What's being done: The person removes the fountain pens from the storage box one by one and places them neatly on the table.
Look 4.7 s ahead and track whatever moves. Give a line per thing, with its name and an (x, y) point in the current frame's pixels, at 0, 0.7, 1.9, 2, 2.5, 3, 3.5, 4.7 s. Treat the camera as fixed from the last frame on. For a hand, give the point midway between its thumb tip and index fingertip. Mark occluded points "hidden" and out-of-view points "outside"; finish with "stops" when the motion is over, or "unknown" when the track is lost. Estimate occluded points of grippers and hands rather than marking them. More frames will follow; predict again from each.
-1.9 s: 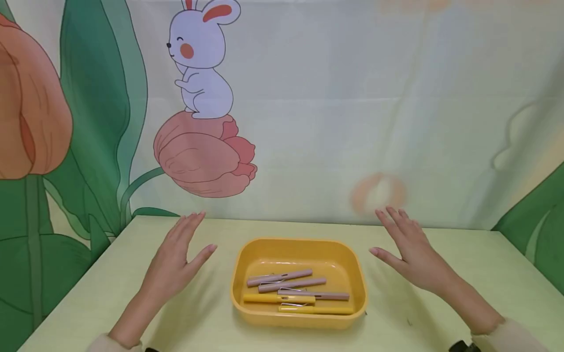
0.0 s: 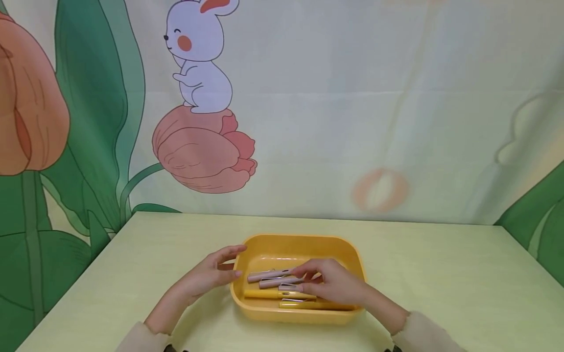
yellow fountain pen: (280, 294) (279, 294) (283, 288) (288, 284) (307, 270) (335, 254) (366, 242) (392, 249)
right hand: (292, 273) (289, 285) (293, 277) (297, 274) (318, 261) (343, 249) (372, 238) (393, 244)

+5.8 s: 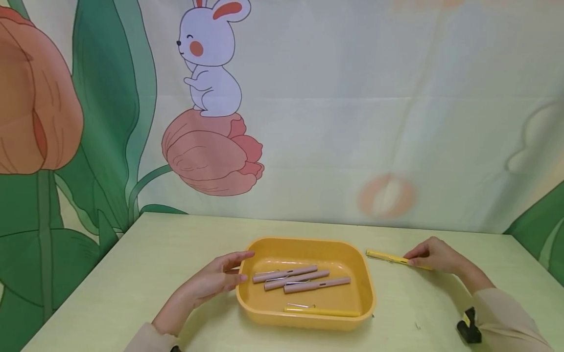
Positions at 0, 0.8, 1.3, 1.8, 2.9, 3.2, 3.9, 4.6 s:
right hand: (396, 254) (395, 251) (396, 248) (394, 241) (365, 252) (352, 257) (322, 268) (316, 273)

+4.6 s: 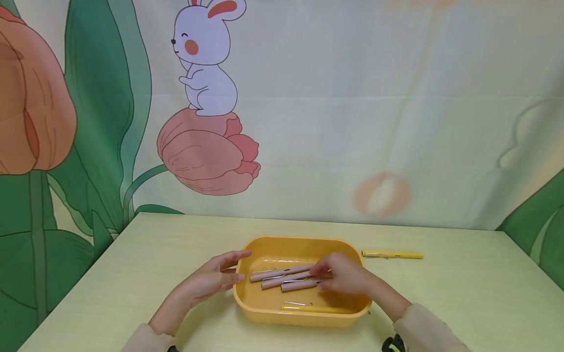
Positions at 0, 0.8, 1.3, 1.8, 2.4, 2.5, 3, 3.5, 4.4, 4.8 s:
pink fountain pen: (314, 284) (314, 284) (313, 283) (314, 275) (327, 267) (330, 266) (352, 261) (378, 257) (407, 264) (411, 266)
right hand: (312, 272) (312, 276) (312, 273) (315, 268) (327, 262) (330, 261) (352, 256) (375, 253) (400, 259) (403, 261)

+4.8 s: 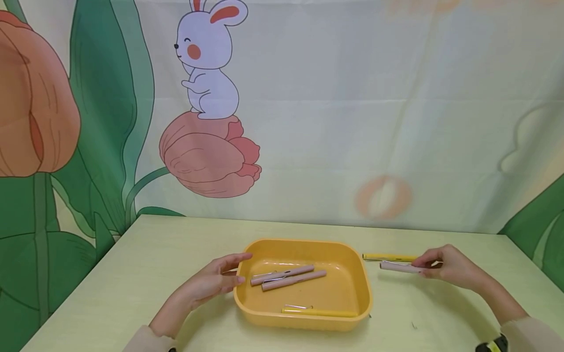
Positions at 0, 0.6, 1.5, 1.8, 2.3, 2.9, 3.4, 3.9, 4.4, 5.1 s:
right hand: (404, 263) (405, 265) (409, 264) (410, 264) (411, 264) (413, 261) (400, 257) (373, 261) (342, 267) (317, 293)

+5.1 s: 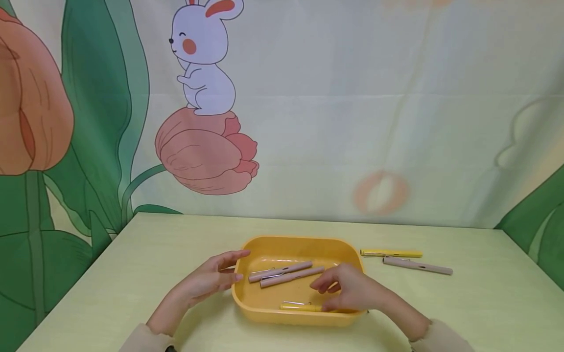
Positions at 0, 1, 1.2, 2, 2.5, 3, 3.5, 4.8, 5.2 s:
yellow fountain pen: (317, 308) (316, 308) (316, 307) (317, 293) (324, 285) (342, 275) (362, 269) (401, 267) (403, 269)
right hand: (315, 289) (314, 297) (312, 297) (314, 286) (322, 277) (338, 270) (357, 265) (393, 261) (394, 263)

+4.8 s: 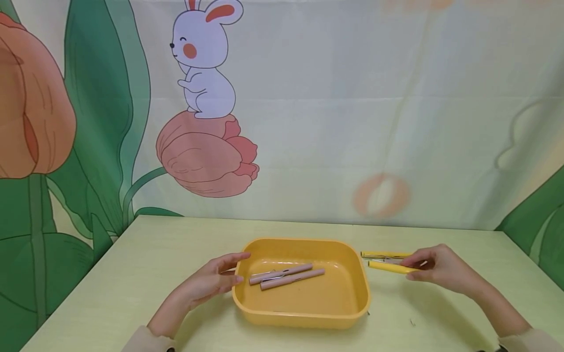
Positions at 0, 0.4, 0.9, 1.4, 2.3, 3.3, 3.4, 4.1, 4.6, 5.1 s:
right hand: (393, 264) (394, 267) (391, 269) (388, 270) (387, 271) (388, 267) (388, 266) (376, 267) (347, 275) (321, 284)

